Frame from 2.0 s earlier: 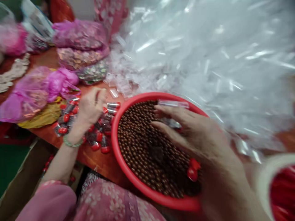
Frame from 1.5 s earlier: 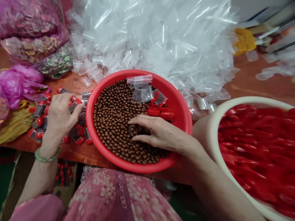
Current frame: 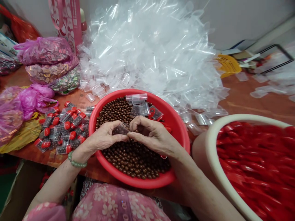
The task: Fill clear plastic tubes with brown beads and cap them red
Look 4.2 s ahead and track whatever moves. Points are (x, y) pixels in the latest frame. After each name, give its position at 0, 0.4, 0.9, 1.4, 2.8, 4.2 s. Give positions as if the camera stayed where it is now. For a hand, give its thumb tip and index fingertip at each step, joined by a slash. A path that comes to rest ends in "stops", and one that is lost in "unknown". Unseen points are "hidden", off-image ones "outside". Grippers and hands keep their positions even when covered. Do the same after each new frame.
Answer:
clear plastic tube: (121, 130) (118, 123) (119, 124) (120, 121) (124, 128) (117, 127)
red plastic cap: hidden (151, 124) (149, 124) (142, 116) (134, 128) (129, 120)
left hand: (130, 139)/(128, 135) (126, 131)/(125, 127) (129, 132)/(126, 125) (131, 128)/(127, 124) (137, 137)/(133, 129) (134, 137)/(129, 131)
right hand: (128, 133)/(134, 134) (146, 128)/(144, 122) (146, 126)/(145, 124) (140, 119)/(135, 114) (135, 123)/(136, 121) (141, 125)/(138, 115)

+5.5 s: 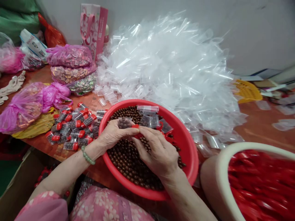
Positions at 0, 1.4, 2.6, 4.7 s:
clear plastic tube: (125, 123) (132, 136) (128, 131) (120, 136)
red plastic cap: (136, 126) (139, 130) (133, 127) (120, 128)
left hand: (141, 131)/(134, 126) (147, 147)/(143, 144) (145, 139)/(139, 141) (120, 120)/(124, 130)
right hand: (134, 136)/(136, 129) (144, 133)/(138, 130) (136, 130)/(134, 125) (116, 140)/(118, 121)

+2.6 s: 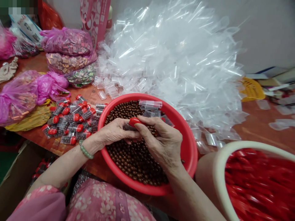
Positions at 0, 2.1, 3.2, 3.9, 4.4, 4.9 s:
clear plastic tube: (130, 126) (120, 131) hidden hidden hidden hidden
red plastic cap: (135, 122) (120, 123) hidden hidden hidden hidden
clear plastic tube: hidden hidden (150, 115) (147, 125) (152, 134) (151, 135)
left hand: (148, 136)/(140, 137) (121, 115)/(124, 126) (133, 111)/(135, 99) (140, 132)/(140, 124) (122, 125)/(122, 125) (130, 131)/(131, 136)
right hand: (138, 125)/(136, 120) (116, 135)/(119, 116) (150, 105)/(146, 103) (146, 135)/(147, 119) (153, 136)/(148, 133) (151, 139)/(145, 140)

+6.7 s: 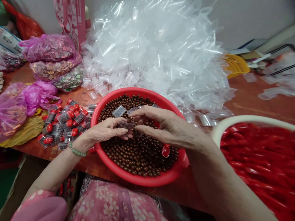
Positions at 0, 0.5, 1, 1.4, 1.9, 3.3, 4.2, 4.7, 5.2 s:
clear plastic tube: (125, 126) (121, 122) (116, 114) (117, 112) (119, 111) (112, 119) (110, 115) (112, 118) (113, 117)
red plastic cap: hidden hidden hidden (161, 121) (158, 118) (126, 121) (123, 116) (111, 111) (114, 110)
left hand: (133, 132)/(134, 130) (128, 127)/(129, 125) (119, 124)/(123, 110) (121, 120)/(125, 109) (123, 116)/(125, 111) (125, 131)/(122, 123) (124, 121)/(120, 118) (128, 125)/(123, 126) (126, 121)/(119, 125)
right hand: (137, 127)/(129, 121) (128, 127)/(129, 124) (158, 116)/(154, 110) (175, 126)/(169, 127) (157, 121)/(157, 120) (130, 110)/(136, 107) (128, 119)/(122, 110) (115, 113)/(112, 107) (115, 112)/(115, 110)

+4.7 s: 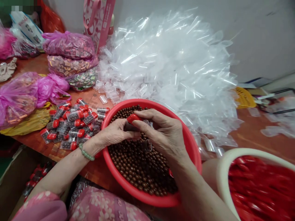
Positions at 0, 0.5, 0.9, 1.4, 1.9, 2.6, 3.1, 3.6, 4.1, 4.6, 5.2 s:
clear plastic tube: (130, 126) (131, 126) (132, 129) (128, 123) (126, 124) (126, 136) hidden hidden hidden hidden hidden
red plastic cap: (134, 119) (136, 119) (136, 123) (130, 116) (127, 118) (124, 127) hidden hidden hidden hidden hidden
empty clear plastic tube: (145, 123) (145, 123) (145, 123) (145, 123) (145, 123) (145, 123) (145, 123) (145, 123) (151, 116) (145, 116) (146, 116)
left hand: (148, 138)/(139, 137) (147, 133)/(135, 135) (146, 136)/(132, 139) (142, 127)/(134, 133) (140, 130)/(132, 134) unknown
right hand: (135, 122)/(135, 116) (135, 121)/(134, 118) (134, 125)/(133, 123) (121, 133)/(128, 111) (122, 132)/(124, 114) (119, 134)/(120, 117) (150, 120)/(149, 111) (152, 128)/(143, 123) (149, 124)/(150, 117) (152, 113)/(155, 109) (169, 149)/(163, 140)

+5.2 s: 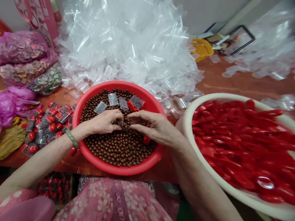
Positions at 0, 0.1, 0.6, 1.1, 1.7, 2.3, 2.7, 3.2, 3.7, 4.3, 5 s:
clear plastic tube: (124, 125) (123, 123) (115, 124) (113, 116) (115, 116) (109, 117) (106, 117) (111, 122) (109, 124) (106, 115) (107, 117)
red plastic cap: (147, 139) (147, 139) (147, 139) (147, 139) (147, 139) (147, 139) (147, 139) (147, 139) (147, 139) (148, 139) (119, 114)
left hand: (120, 128)/(122, 125) (121, 128)/(122, 126) (117, 128)/(114, 126) (114, 127)/(111, 117) (106, 128)/(112, 116) (110, 127)/(118, 116) (108, 125)/(115, 116) (112, 131)/(117, 125) (113, 135)/(115, 130) (110, 123)/(112, 119) (111, 122)/(111, 121)
right hand: (131, 125)/(126, 119) (128, 129)/(122, 120) (118, 130)/(124, 127) (114, 121)/(113, 114) (115, 118)/(111, 103) (113, 118)/(111, 105) (144, 129)/(144, 128) (133, 126)/(130, 124) (108, 129)/(112, 128) (151, 135)/(146, 142) (117, 115)/(119, 112)

